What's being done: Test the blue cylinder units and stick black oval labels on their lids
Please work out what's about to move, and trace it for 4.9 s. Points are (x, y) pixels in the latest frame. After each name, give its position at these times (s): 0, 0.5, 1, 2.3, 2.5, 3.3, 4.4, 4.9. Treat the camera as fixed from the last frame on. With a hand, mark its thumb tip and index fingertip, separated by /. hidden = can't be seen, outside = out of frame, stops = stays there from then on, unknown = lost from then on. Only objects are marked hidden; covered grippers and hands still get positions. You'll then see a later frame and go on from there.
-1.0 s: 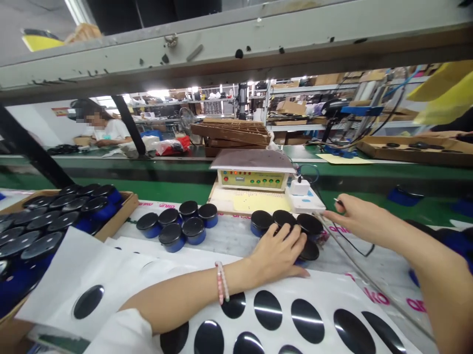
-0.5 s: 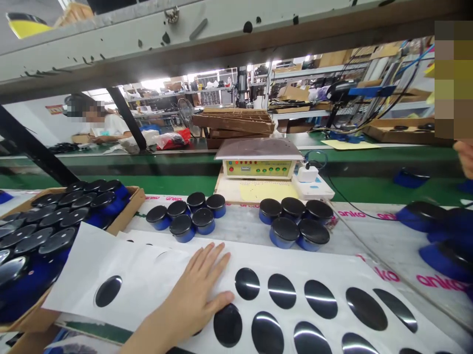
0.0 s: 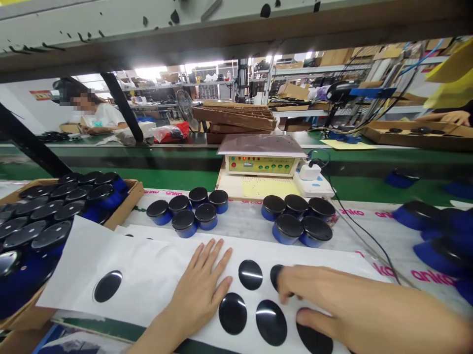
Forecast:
blue cylinder unit with black lid: (206, 215) (206, 215) (206, 215) (238, 278) (236, 276) (233, 272) (233, 267) (189, 170)
black oval label: (250, 274) (250, 274) (249, 277) (275, 201) (251, 262) (243, 275) (245, 277) hidden
left hand: (226, 279)/(234, 251) (228, 279)/(233, 250) (228, 279)/(233, 250) (245, 294)/(232, 254) (247, 295)/(232, 254) (251, 295)/(233, 254) (248, 292)/(240, 253) (208, 162)/(201, 160)
right hand: (289, 311)/(269, 304) (254, 292)/(243, 286) (251, 288)/(242, 276) (270, 208)/(262, 207) (252, 235)/(255, 247) (241, 252)/(250, 265) (254, 252)/(258, 239) (285, 344)/(271, 337)

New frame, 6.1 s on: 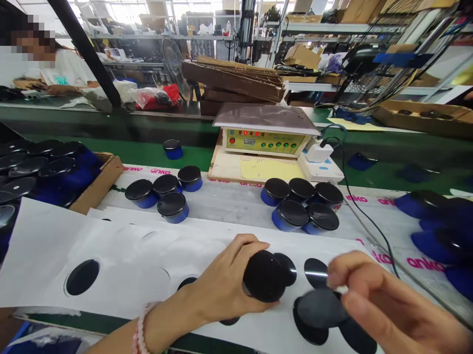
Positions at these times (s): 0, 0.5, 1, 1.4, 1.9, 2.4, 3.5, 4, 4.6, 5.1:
blue cylinder unit with black lid: (263, 276) (264, 274) (264, 275) (263, 275) (264, 275) (189, 136) (173, 135) stops
blue cylinder unit with black lid: (328, 195) (328, 195) (328, 195) (328, 195) (328, 195) (328, 195) (328, 195) (328, 195) (328, 194) (282, 163)
blue cylinder unit with black lid: (321, 219) (321, 219) (321, 219) (321, 219) (321, 219) (321, 219) (321, 219) (338, 220) (320, 224) (320, 224)
blue cylinder unit with black lid: (290, 215) (290, 215) (290, 215) (290, 215) (290, 215) (279, 211) (283, 218) stops
black oval label: (321, 308) (266, 274) (265, 274) (265, 274) (263, 273) hidden hidden hidden hidden hidden
left hand: (271, 303)/(268, 246) (273, 303)/(270, 252) (273, 297)/(269, 251) (273, 296)/(269, 252) (263, 294)/(287, 270) (202, 140)/(197, 131) (270, 201)/(278, 177) (270, 201)/(277, 177) (269, 201)/(277, 177) (269, 203)/(275, 179)
right hand: (331, 289)/(340, 303) (283, 261)/(287, 277) (279, 259)/(286, 277) (278, 261)/(285, 276) (302, 258)/(298, 256) (274, 224)/(269, 207) (302, 202)/(293, 185) (334, 229)/(321, 210) (325, 199)/(311, 186) (284, 161)/(271, 156)

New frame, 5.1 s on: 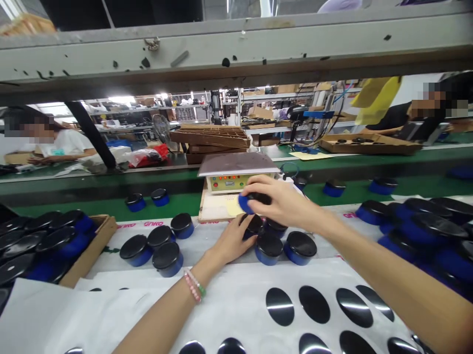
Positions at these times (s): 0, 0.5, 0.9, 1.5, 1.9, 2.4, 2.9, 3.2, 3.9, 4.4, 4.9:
blue cylinder unit with black lid: (253, 202) (194, 240) (194, 240) (194, 240) (194, 240) (194, 240) (205, 243) (243, 288) (258, 309) (256, 305) (254, 305)
blue cylinder unit with black lid: (300, 183) (300, 183) (295, 178) (324, 192) (354, 210) hidden hidden hidden hidden hidden hidden
black oval label: (280, 306) (280, 306) (280, 306) (280, 306) (280, 306) (280, 306) (280, 306) (281, 317) (294, 304) (265, 312) (263, 312)
left hand: (255, 237)/(255, 214) (253, 232)/(248, 215) (253, 232)/(256, 214) (253, 231)/(256, 214) (253, 232)/(256, 215) (255, 240)/(256, 207) (210, 262)/(215, 230) (253, 302)/(235, 258) outside/(248, 263) (277, 352)/(255, 269) (277, 351)/(255, 271)
right hand: (251, 202)/(241, 199) (221, 198)/(218, 192) (297, 180)/(300, 176) (324, 189)/(325, 187) (354, 209)/(359, 202) (330, 237)/(318, 219) (296, 321)/(274, 319) (292, 319)/(276, 325) (302, 297)/(308, 308) (273, 293)/(280, 308) (271, 294)/(278, 308)

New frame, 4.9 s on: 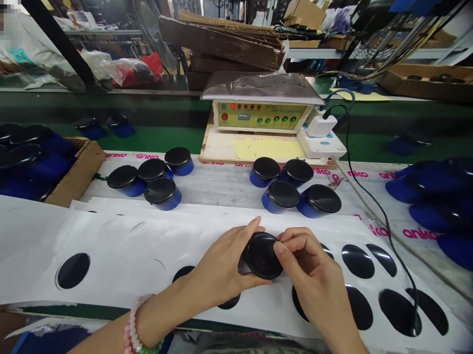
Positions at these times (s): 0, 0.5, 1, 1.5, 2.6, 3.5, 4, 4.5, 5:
blue cylinder unit with black lid: (262, 256) (261, 254) (224, 172) (136, 133) stops
blue cylinder unit with black lid: (179, 160) (179, 160) (179, 160) (184, 158) (269, 256) stops
black oval label: (264, 255) (263, 253) (224, 169) hidden hidden hidden hidden hidden hidden
black oval label: (300, 304) (300, 304) (300, 304) hidden (315, 278) (276, 254) stops
left hand: (272, 284)/(264, 219) (274, 277)/(266, 218) (231, 188)/(239, 163) (202, 154)/(197, 144) (282, 279)/(267, 231) (282, 280)/(267, 233) (284, 277)/(268, 231) (282, 273)/(266, 230) (283, 272)/(266, 230)
right hand: (280, 244)/(284, 257) (276, 246)/(279, 254) (318, 275)/(314, 259) unknown

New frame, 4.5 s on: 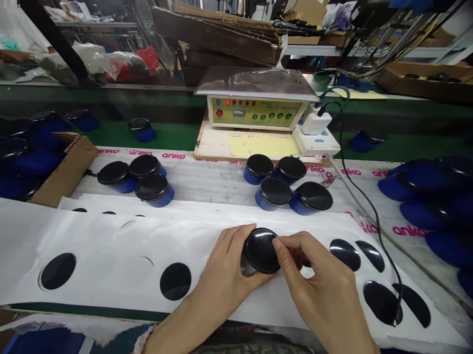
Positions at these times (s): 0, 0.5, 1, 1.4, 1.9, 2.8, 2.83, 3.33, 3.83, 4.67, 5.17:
blue cylinder unit with black lid: (260, 251) (263, 250) (272, 258) (161, 108) (95, 105) stops
blue cylinder unit with black lid: (154, 190) (154, 190) (154, 190) (154, 190) (152, 189) (196, 259) (197, 258) (190, 258) (185, 258) (194, 258) (145, 114)
black oval label: (214, 291) (214, 291) (214, 291) (214, 291) (214, 291) (237, 266) (238, 265) (209, 252) (209, 252) (212, 249) hidden
long white label backing sheet: (205, 258) (205, 258) (205, 258) (205, 258) (205, 258) (205, 258) (205, 258) (205, 258) (205, 258) (200, 279) (219, 257)
left hand: (271, 269)/(257, 227) (273, 268)/(257, 227) (262, 269)/(283, 238) (183, 116)/(177, 105) (155, 201)/(160, 179) (219, 270)/(191, 222) (221, 271)/(191, 222) (225, 272)/(192, 220) (225, 271)/(195, 221) (216, 271)/(228, 240) (184, 123)/(179, 111)
right hand: (279, 244)/(278, 252) (281, 233)/(272, 231) (295, 236)/(284, 228) (304, 257)/(300, 246) (252, 284)/(240, 287) unknown

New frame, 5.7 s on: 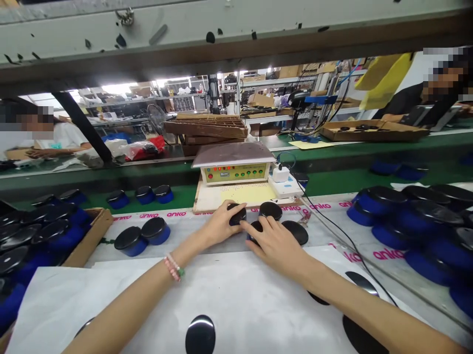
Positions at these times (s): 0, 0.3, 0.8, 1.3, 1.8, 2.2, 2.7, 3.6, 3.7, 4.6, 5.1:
blue cylinder unit with black lid: (296, 233) (296, 233) (296, 233) (291, 237) (297, 234) (294, 226) (244, 231) (172, 237) stops
blue cylinder unit with black lid: (257, 231) (257, 231) (257, 231) (256, 233) (261, 235) (259, 235) (259, 229) (258, 237) (259, 238) (198, 234) (179, 268)
left hand: (244, 223)/(248, 203) (237, 235)/(245, 205) (265, 254)/(261, 216) (261, 251)/(261, 218) (269, 254)/(271, 223) (264, 251)/(270, 224) (259, 253)/(266, 228) (256, 252)/(263, 225) (255, 250)/(264, 226) (203, 246)/(197, 218) (173, 270)/(168, 255)
right hand: (248, 238)/(242, 225) (257, 221)/(249, 214) (274, 209)/(262, 203) (295, 245)/(279, 234) (293, 240)/(280, 230) (291, 233)/(278, 224) unknown

